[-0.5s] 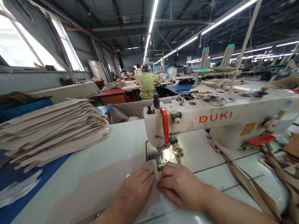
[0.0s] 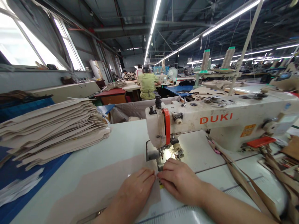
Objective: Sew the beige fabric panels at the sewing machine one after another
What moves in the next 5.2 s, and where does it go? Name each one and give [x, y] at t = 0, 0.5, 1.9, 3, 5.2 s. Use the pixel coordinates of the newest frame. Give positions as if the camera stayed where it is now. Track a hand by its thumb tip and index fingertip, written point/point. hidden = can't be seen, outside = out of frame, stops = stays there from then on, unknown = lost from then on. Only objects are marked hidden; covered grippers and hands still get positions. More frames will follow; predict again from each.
beige fabric panel with zipper: [103, 197] [107, 192] [118, 171] hidden hidden
white satin label: [155, 176] [134, 171] [141, 157] hidden hidden
left hand: [150, 179]/[157, 181] [152, 181]/[159, 170] [158, 165]/[163, 158] unknown
right hand: [161, 179]/[160, 183] [162, 174]/[163, 178] [165, 164]/[167, 168] [164, 174]/[164, 180] unknown

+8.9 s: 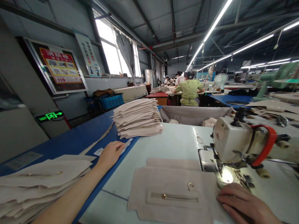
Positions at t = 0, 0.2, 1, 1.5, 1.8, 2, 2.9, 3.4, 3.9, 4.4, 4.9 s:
beige fabric panel with zipper: [173, 193] [173, 193] [173, 193] [173, 193] [173, 193] [173, 193] [177, 182] [176, 181] [177, 178] stops
white satin label: hidden hidden hidden [128, 142] [203, 195] [206, 189] [215, 181] [219, 186] [220, 187] [192, 172] [192, 172]
left hand: [125, 145]/[127, 147] [124, 145]/[126, 147] [123, 146]/[126, 147] [127, 143]/[128, 144] [190, 194]/[195, 191] [200, 192]/[203, 198] [217, 182]/[216, 188] [217, 184]/[218, 190] [218, 185]/[219, 190] [215, 186]/[220, 191] [215, 188]/[220, 191]
right hand: [225, 206]/[214, 199] [225, 207]/[215, 202] [225, 207]/[215, 202] [224, 205]/[217, 205] [229, 201]/[224, 206] [232, 204]/[225, 206] [228, 206]/[223, 207] [228, 206]/[226, 209] [228, 207]/[226, 210] stops

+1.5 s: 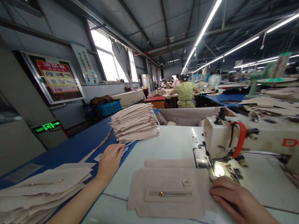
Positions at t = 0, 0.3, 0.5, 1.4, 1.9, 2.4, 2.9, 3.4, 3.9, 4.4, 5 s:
beige fabric panel with zipper: [168, 190] [168, 190] [168, 190] [171, 179] [170, 178] [171, 175] [171, 175] [170, 174] [167, 174] [174, 167] [176, 165]
white satin label: [125, 146] [193, 188] [197, 183] [206, 175] [209, 179] [210, 181] [185, 169] [185, 169] [185, 170] [189, 161] [191, 160]
left hand: [124, 147]/[125, 148] [181, 187]/[187, 185] [191, 185]/[195, 191] [207, 176]/[208, 182] [207, 177]/[209, 184] [208, 179]/[210, 183] [205, 179]/[211, 184] [205, 181]/[211, 184] [204, 184]/[209, 181] [208, 172]/[213, 169] [210, 172]/[215, 169]
right hand: [214, 195]/[208, 197] [217, 191]/[214, 197] [220, 193]/[214, 197] [217, 196]/[214, 198] [217, 197]/[216, 199] [218, 197]/[216, 200] [217, 197]/[218, 202] [217, 196]/[217, 201] [214, 187]/[212, 189] [214, 176]/[215, 177] [217, 173]/[218, 177]

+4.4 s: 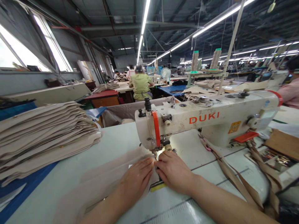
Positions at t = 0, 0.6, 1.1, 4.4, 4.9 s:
beige fabric panel with zipper: [107, 187] [109, 183] [110, 179] hidden hidden

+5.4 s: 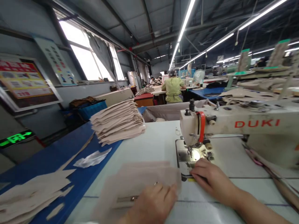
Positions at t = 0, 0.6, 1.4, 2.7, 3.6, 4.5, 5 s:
beige fabric panel with zipper: [135, 192] [147, 174] [153, 177] stops
left hand: [173, 198]/[178, 189] [176, 176]/[177, 161] [100, 158]/[101, 158] [101, 158]/[102, 160] [102, 155]/[104, 157] [103, 155]/[102, 153] [107, 155]/[102, 159]

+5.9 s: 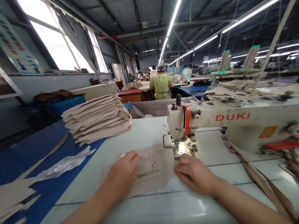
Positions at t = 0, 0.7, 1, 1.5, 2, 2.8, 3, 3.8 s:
beige fabric panel with zipper: [139, 171] [135, 171] [134, 169] [135, 166] [136, 167] [134, 170] [134, 170] [140, 158]
white satin label: [124, 156] [171, 159] [173, 159] [174, 159] [173, 159] [173, 158] [172, 159] [158, 149]
left hand: [134, 162]/[140, 162] [164, 159]/[170, 163] [167, 158]/[171, 163] [167, 158]/[172, 161] [166, 159]/[173, 161] [166, 160]/[173, 162] [166, 161]/[174, 161] [173, 158]/[178, 151]
right hand: [178, 171]/[175, 177] [179, 176]/[174, 177] [178, 176]/[176, 178] [178, 177]/[176, 179] [179, 167]/[178, 172] [178, 163]/[175, 164] [177, 163]/[175, 165] [179, 154]/[180, 157]

